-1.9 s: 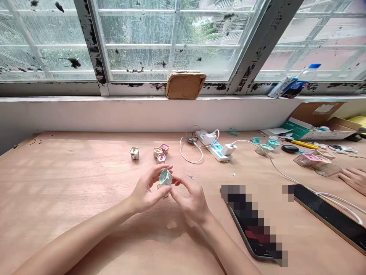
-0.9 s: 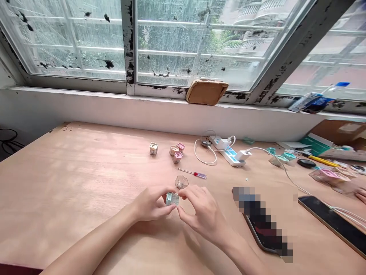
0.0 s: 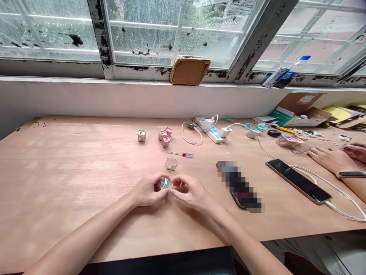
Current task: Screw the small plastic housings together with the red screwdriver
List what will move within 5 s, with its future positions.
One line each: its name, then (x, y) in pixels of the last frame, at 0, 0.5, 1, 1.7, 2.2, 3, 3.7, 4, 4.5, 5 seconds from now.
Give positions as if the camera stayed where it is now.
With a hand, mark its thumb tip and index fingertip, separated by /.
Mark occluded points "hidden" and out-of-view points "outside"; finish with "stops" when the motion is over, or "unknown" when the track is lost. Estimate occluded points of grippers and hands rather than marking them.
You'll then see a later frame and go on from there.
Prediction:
mint green plastic housing insert: (165, 184) (165, 182) (165, 178) (161, 166) (173, 157) (175, 151) (178, 164) (179, 161) (172, 152) (154, 142)
clear hexagonal plastic shell: (171, 164) (171, 164) (171, 164) (171, 164) (176, 163) (177, 162) (177, 168) (178, 165) (173, 158) (154, 147)
left hand: (167, 191)/(172, 184) (166, 189)/(172, 182) (171, 183)/(170, 178) (165, 174)/(161, 161) (175, 164)/(176, 151) (175, 157)/(179, 145) (173, 166)/(191, 159) (178, 166)/(193, 157) (170, 158)/(177, 153) (150, 145)/(154, 138)
right hand: (172, 189)/(173, 187) (169, 187)/(171, 187) (170, 182)/(168, 181) (180, 157)/(178, 153) (172, 169)/(171, 157) (179, 166)/(175, 156) (178, 168)/(178, 149) (180, 166)/(178, 148) (180, 161)/(178, 151) (185, 161)/(197, 170)

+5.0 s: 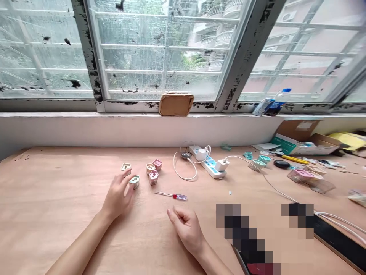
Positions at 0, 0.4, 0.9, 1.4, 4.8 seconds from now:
left hand: (130, 184)/(135, 175) (131, 198)/(134, 206) (130, 206)/(131, 210) outside unknown
right hand: (168, 208)/(184, 223) (167, 210)/(185, 225) (165, 209)/(183, 221) (167, 207)/(183, 218) (101, 226)/(122, 218)

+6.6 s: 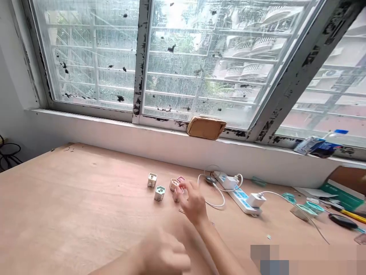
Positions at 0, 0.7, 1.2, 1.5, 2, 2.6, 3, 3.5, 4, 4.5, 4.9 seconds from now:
pink plastic housing insert: (178, 192) (182, 196) (171, 220) (171, 217) (169, 219) (168, 220) (169, 221) (177, 214) (180, 215) (176, 212) (181, 212)
clear plastic shell: (176, 197) (176, 199) (166, 220) (166, 219) (165, 222) (163, 222) (165, 224) (166, 221) (167, 223) (165, 221) (165, 220)
right hand: (176, 189)/(178, 193) (178, 201)/(179, 196) (172, 224)/(175, 212) (173, 226)/(172, 214) (170, 227)/(167, 211) (170, 224)/(167, 214) (173, 226)/(171, 217) (181, 218)/(178, 209) (187, 217)/(183, 204) (181, 217)/(180, 206) (184, 214)/(183, 206)

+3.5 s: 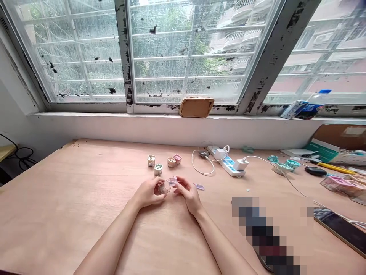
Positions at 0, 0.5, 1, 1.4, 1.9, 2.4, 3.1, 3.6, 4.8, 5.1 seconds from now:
pink plastic housing insert: (173, 182) (176, 182) (172, 180) (176, 180) (174, 179) (172, 180) (175, 177) (170, 184) (165, 182) (162, 181)
left hand: (164, 195)/(165, 184) (164, 196)/(167, 183) (165, 196)/(165, 183) (163, 192)/(166, 179) (161, 191)/(163, 177) (163, 195)/(165, 182) (163, 191)/(166, 187) (171, 193)/(171, 184) (166, 190)/(166, 178) (162, 188)/(165, 177)
right hand: (175, 183)/(174, 178) (179, 181)/(177, 174) (175, 182)/(175, 176) (177, 180)/(177, 175) (176, 181)/(176, 175) (173, 183)/(175, 176) (174, 182)/(180, 176) (169, 190)/(173, 183) (172, 193)/(167, 187) (176, 189)/(171, 184)

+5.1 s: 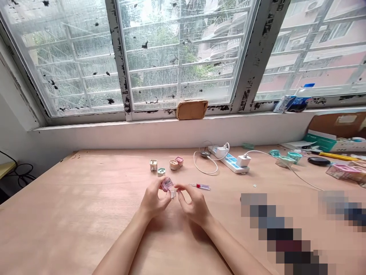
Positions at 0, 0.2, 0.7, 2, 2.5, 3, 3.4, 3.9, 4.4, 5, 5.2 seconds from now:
small red screwdriver: (198, 186) (198, 186) (196, 188) (182, 186) (182, 185) (180, 188) stops
right hand: (182, 192)/(176, 187) (193, 183)/(190, 179) (201, 189)/(198, 182) (193, 183)/(192, 181) (193, 184)/(192, 182) (191, 185)/(191, 187) (190, 185)/(193, 189) (191, 185)/(192, 185) (192, 184)/(192, 184) (191, 183)/(191, 186) (191, 184)/(191, 183)

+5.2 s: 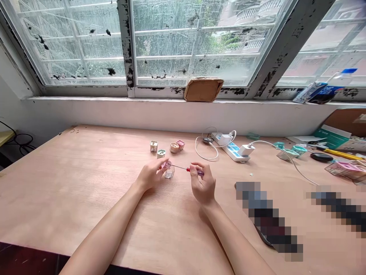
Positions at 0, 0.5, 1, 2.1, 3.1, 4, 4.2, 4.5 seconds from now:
pink plastic housing insert: (166, 165) (166, 165) (166, 165) (166, 165) (166, 168) (169, 171) (167, 171) (153, 159)
small red screwdriver: (188, 170) (187, 168) (190, 169) (192, 168) (187, 171) (175, 166) stops
left hand: (166, 167)/(170, 159) (167, 168)/(169, 159) (165, 167)/(168, 159) (166, 168)/(168, 159) (169, 172)/(168, 164) (172, 176)/(173, 168) (166, 170)/(168, 163) (154, 161)/(156, 154)
right hand: (191, 166)/(191, 165) (190, 166)/(191, 164) (194, 165)/(195, 163) (195, 163)/(196, 164) (183, 168)/(183, 164) (174, 176)/(173, 171) (177, 176)/(176, 171) (181, 170)/(182, 166)

